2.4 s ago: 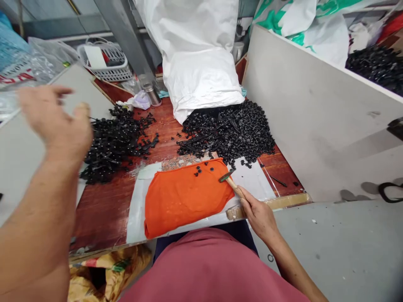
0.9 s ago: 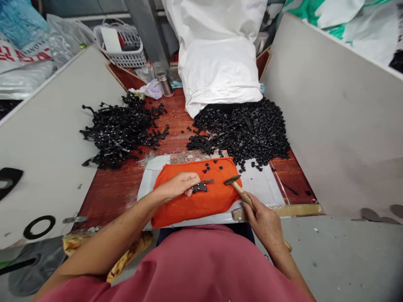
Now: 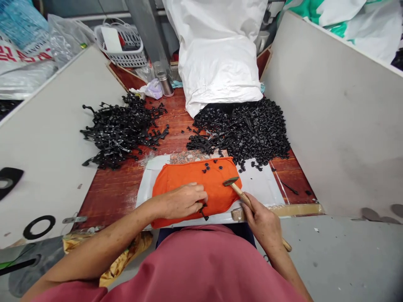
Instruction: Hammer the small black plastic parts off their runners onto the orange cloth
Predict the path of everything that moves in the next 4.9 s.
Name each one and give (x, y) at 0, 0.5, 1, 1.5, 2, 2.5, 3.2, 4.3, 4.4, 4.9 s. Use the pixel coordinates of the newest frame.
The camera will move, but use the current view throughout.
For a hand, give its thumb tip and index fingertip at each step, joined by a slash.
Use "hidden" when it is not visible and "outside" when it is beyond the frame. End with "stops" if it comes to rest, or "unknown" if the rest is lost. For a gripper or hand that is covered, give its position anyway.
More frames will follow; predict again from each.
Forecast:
small wooden-handled hammer: (249, 204) (250, 205) (250, 205) (249, 206) (248, 206) (249, 206) (249, 205) (234, 194) stops
black plastic runner: (203, 209) (203, 184) (194, 180) (200, 181) (203, 183) (202, 183) (202, 183) (201, 184) (200, 185) (196, 181)
left hand: (203, 206)/(205, 209) (206, 173)/(206, 175) (198, 175)/(199, 181) (201, 173)/(197, 181) (206, 176)/(200, 184) (205, 176)/(199, 185) (203, 176)/(200, 185) (203, 178)/(200, 186) (202, 177)/(201, 183) (192, 184)/(185, 171)
right hand: (245, 204)/(244, 193) (245, 204)/(244, 193) (245, 204)/(243, 194) (244, 205)/(243, 193) (244, 205)/(244, 193) (245, 205)/(244, 193) (245, 205)/(244, 193) (236, 197)/(230, 180) (234, 198)/(228, 182) (233, 199)/(228, 184)

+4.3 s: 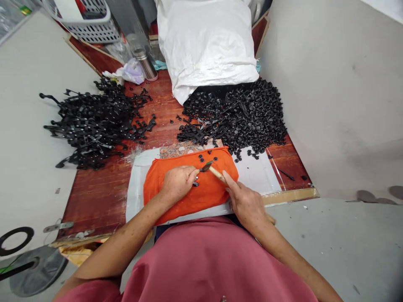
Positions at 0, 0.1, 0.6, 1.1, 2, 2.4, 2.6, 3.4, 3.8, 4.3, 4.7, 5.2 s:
small wooden-handled hammer: (230, 186) (230, 187) (231, 188) (229, 199) (235, 197) (235, 196) (235, 197) (234, 197) (234, 197) (230, 178) (231, 179) (231, 186)
black plastic runner: (196, 178) (195, 179) (190, 175) (189, 183) (191, 166) (190, 166) (189, 166) (193, 168) (194, 168) (194, 169) (193, 168) (192, 165)
left hand: (197, 171)/(195, 180) (197, 171)/(195, 177) (186, 179)/(177, 166) (188, 173)/(191, 170) (194, 157)/(196, 157) (196, 157)/(196, 160) (195, 156)/(196, 158) (198, 159)/(194, 167) (198, 161)/(195, 168) (198, 162)/(194, 170) (189, 160)/(190, 151) (192, 169)/(191, 163)
right hand: (233, 189)/(226, 172) (231, 190)/(224, 174) (230, 191)/(224, 175) (227, 199)/(217, 182) (232, 197)/(224, 181) (231, 198)/(225, 182) (232, 198)/(225, 182) (232, 198)/(226, 182) (232, 198)/(226, 182) (228, 180)/(221, 162) (226, 181)/(220, 164) (228, 188)/(222, 172)

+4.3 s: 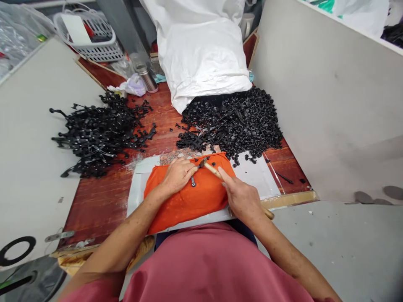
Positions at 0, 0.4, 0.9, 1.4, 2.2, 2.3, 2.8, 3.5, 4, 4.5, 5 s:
small wooden-handled hammer: (229, 182) (228, 183) (229, 194) (250, 206) (253, 206) (259, 206) (256, 178) (253, 183) (273, 185) (236, 217) (236, 217)
black plastic runner: (193, 174) (192, 174) (190, 170) (207, 169) (211, 169) (212, 169) (212, 169) (203, 167) hidden hidden hidden
left hand: (197, 167)/(193, 175) (188, 166)/(188, 157) (191, 174)/(190, 168) (207, 161)/(206, 163) (209, 163)/(208, 165) (209, 163)/(207, 165) (207, 163)/(208, 166) (197, 158)/(200, 160) (173, 153)/(173, 145) (208, 159)/(208, 160) (207, 159)/(211, 158)
right hand: (226, 184)/(219, 167) (224, 185)/(218, 169) (227, 192)/(220, 176) (243, 206)/(236, 189) (243, 207)/(235, 190) (245, 205)/(238, 188) (240, 182)/(234, 164) (244, 184)/(238, 169) (263, 179)/(261, 171) (230, 153)/(222, 143) (233, 134)/(229, 133)

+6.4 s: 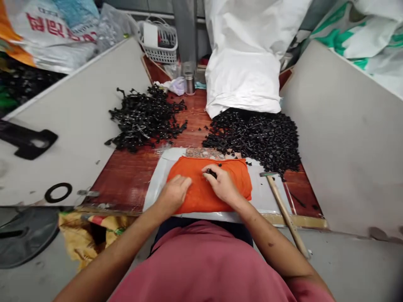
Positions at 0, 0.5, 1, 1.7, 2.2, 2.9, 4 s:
handful of small black plastic parts: (211, 174) (183, 183) (201, 179) (201, 179) (201, 179) (201, 179) (205, 180)
handful of small black plastic parts: hidden hidden hidden (266, 148) (234, 158) (221, 167) (217, 165)
left hand: (187, 182)/(188, 188) (181, 188)/(182, 174) (186, 191)/(186, 174) (182, 173)/(186, 167) (191, 169)/(195, 165) (193, 175)/(194, 165) (197, 190)/(200, 178)
right hand: (205, 173)/(202, 172) (184, 189)/(181, 175) (232, 178)/(233, 164) (254, 148)/(262, 139) (232, 157)/(228, 153) (233, 170)/(230, 162) (218, 176)/(212, 166)

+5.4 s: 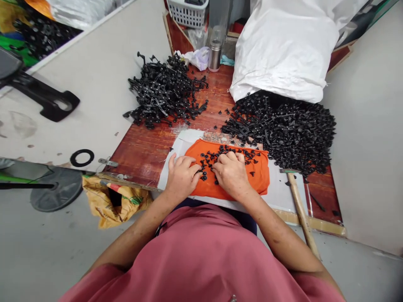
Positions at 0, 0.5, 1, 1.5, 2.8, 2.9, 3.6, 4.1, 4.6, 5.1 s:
handful of small black plastic parts: (208, 166) (202, 167) (200, 170) (202, 168) (207, 170) (208, 170) stops
left hand: (200, 172)/(200, 170) (198, 179)/(199, 181) (188, 171)/(187, 169) (196, 172)/(196, 171) (200, 152)/(200, 153) (203, 153)/(203, 155) (207, 151)/(203, 153) (206, 153)/(205, 156) (205, 144)/(201, 148) (202, 147)/(199, 150)
right hand: (215, 167)/(216, 172) (206, 171)/(206, 173) (207, 165)/(206, 167) (209, 165)/(208, 168) (217, 147)/(215, 150) (216, 151)/(214, 154) (216, 150)/(215, 153) (215, 150)/(216, 155) (217, 150)/(217, 156) (209, 145)/(210, 149)

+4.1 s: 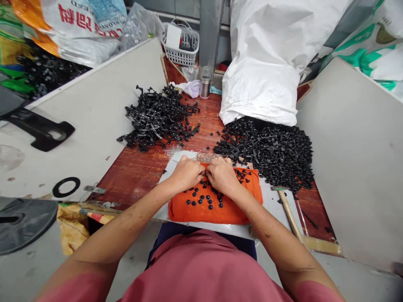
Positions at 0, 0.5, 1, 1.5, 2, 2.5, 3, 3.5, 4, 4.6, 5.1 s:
handful of small black plastic parts: (242, 176) (242, 176) (242, 176) (242, 176) (242, 176) (242, 176) (242, 176) (218, 174) stops
left hand: (200, 174)/(199, 178) (198, 166)/(195, 169) (196, 168)/(193, 171) (203, 170)/(198, 174) (201, 174)/(198, 177) (201, 180)/(200, 184) (196, 172)/(196, 177) (204, 171)/(200, 175) (209, 169)/(209, 172) (207, 164)/(205, 168) (206, 172)/(203, 176)
right hand: (208, 171)/(209, 176) (210, 171)/(210, 177) (202, 166)/(203, 170) (211, 172)/(209, 175) (209, 177)/(209, 180) (205, 184)/(206, 186) (213, 175)/(211, 175) (222, 172)/(216, 170) (224, 186)/(223, 187) (216, 176)/(214, 179) (224, 172)/(220, 173)

